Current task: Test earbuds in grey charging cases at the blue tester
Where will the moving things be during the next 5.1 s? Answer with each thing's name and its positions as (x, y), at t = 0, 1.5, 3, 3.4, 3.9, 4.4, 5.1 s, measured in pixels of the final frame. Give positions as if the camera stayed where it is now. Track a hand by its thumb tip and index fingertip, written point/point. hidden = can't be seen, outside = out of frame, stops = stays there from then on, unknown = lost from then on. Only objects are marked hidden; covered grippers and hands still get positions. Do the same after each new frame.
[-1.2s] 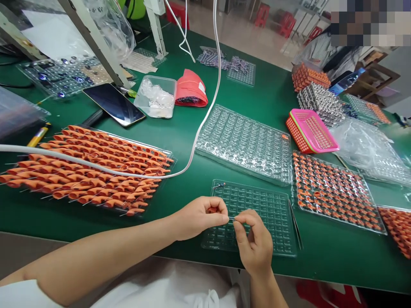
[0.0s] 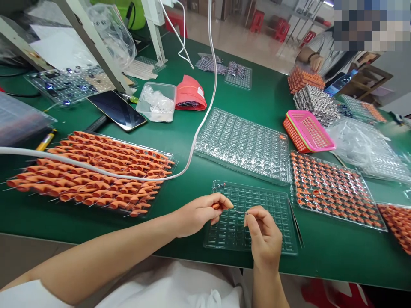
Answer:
orange plastic shell: (216, 206) (227, 212) (230, 214) (230, 214) (229, 215) (232, 214) (234, 213)
thin metal pin: (242, 216) (234, 214) hidden hidden hidden hidden hidden
left hand: (222, 215)/(230, 210) (230, 215)/(234, 214) (231, 218)/(235, 209) (229, 218)/(238, 207) (225, 217)/(240, 203) (231, 220)/(239, 205) (231, 216)/(236, 210)
right hand: (251, 217)/(247, 216) (238, 216)/(236, 217) (237, 219)/(232, 215) (236, 219)/(233, 215) (234, 220)/(231, 216) (239, 219)/(236, 217) (240, 220)/(238, 216)

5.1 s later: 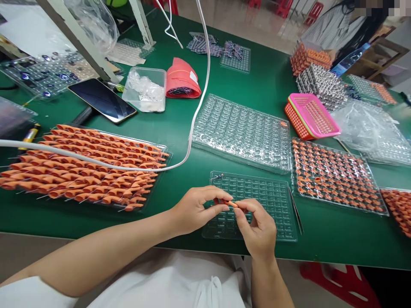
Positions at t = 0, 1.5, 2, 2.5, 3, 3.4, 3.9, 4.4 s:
orange plastic shell: (232, 204) (232, 203) (231, 205) (233, 202) (226, 204) (127, 204) hidden hidden
left hand: (229, 207)/(233, 201) (226, 201)/(231, 203) (223, 207)/(222, 206) (230, 213)/(230, 194) (228, 209)/(229, 204) (122, 211)/(133, 207) (113, 200)/(124, 199) (119, 201)/(125, 203)
right hand: (238, 210)/(235, 207) (241, 206)/(238, 214) (238, 206)/(237, 210) (238, 205)/(237, 204) (236, 214)/(232, 209) (230, 217)/(229, 202) (228, 215)/(223, 208) (226, 217)/(221, 209)

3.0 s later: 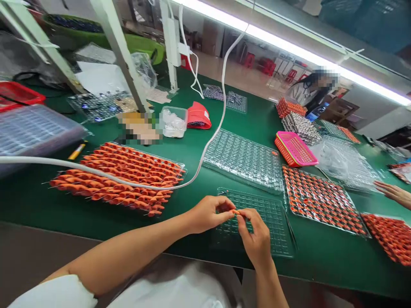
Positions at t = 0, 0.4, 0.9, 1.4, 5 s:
orange plastic shell: (235, 212) (165, 204) hidden hidden hidden
orange plastic shell: (274, 154) (274, 154) (274, 154) (274, 154) (282, 146)
left hand: (237, 216)/(237, 213) (161, 210)/(169, 207) (149, 203)/(156, 203) (153, 204)/(156, 207) (205, 221)/(207, 222)
right hand: (243, 220)/(239, 216) (238, 224)/(236, 212) (235, 224)/(232, 218) (234, 225)/(230, 218) (278, 147)/(281, 148)

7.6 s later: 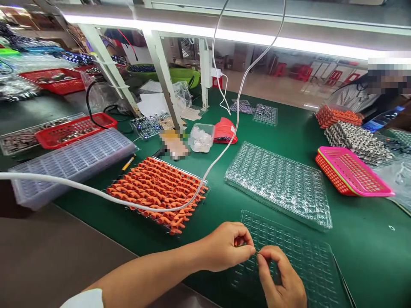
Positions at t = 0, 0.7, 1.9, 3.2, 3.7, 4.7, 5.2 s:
orange plastic shell: (240, 240) (247, 236) (253, 237) (254, 242) (256, 244) (255, 245) (257, 248)
thin metal pin: (257, 252) (261, 244) (264, 246) (261, 244) (261, 247) hidden hidden
left hand: (254, 252)/(250, 255) (248, 239)/(253, 234) (252, 238)/(259, 237) (256, 250)/(260, 243) (257, 248)/(258, 242) (257, 250)/(258, 243) (257, 253)/(260, 248)
right hand: (262, 259)/(261, 259) (269, 253)/(266, 253) (271, 252)/(268, 254) (266, 250)/(263, 253) (268, 253)/(263, 253) (265, 256)/(262, 251) (265, 258)/(261, 250)

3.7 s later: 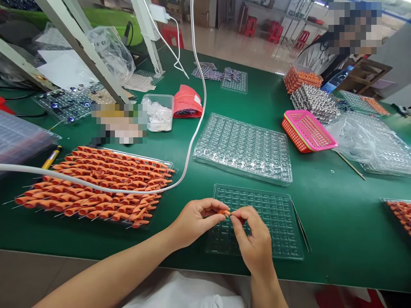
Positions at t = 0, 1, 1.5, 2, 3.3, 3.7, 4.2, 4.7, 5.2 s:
orange plastic shell: (226, 213) (224, 214) (226, 217) (227, 217) (225, 219) (153, 223) (135, 228) hidden hidden
left hand: (226, 217)/(228, 211) (226, 219)/(228, 211) (226, 221)/(229, 216) (225, 221)/(229, 215) (225, 223)/(228, 217) (154, 225)/(160, 217) (132, 224)/(134, 221) (77, 127)/(77, 125) (26, 114)/(39, 119)
right hand: (237, 218)/(232, 220) (234, 221)/(230, 218) (234, 223)/(230, 218) (234, 224)/(230, 218) (230, 225)/(230, 219) (224, 234)/(219, 224) (253, 255)/(248, 246) (171, 171)/(161, 164) (98, 124)/(108, 113)

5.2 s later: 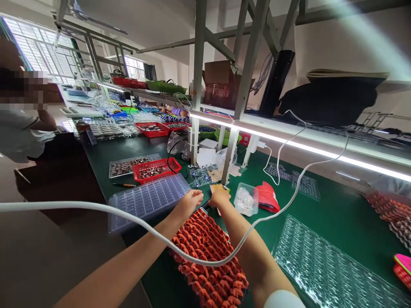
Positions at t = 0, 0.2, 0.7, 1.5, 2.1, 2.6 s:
smartphone: (218, 195) (219, 198) (218, 214) outside outside outside
left hand: (205, 192)/(203, 193) (203, 197)/(202, 196) (205, 201)/(224, 201) outside outside outside
right hand: (211, 196)/(217, 189) (213, 195)/(219, 190) (209, 214)/(228, 186) unknown

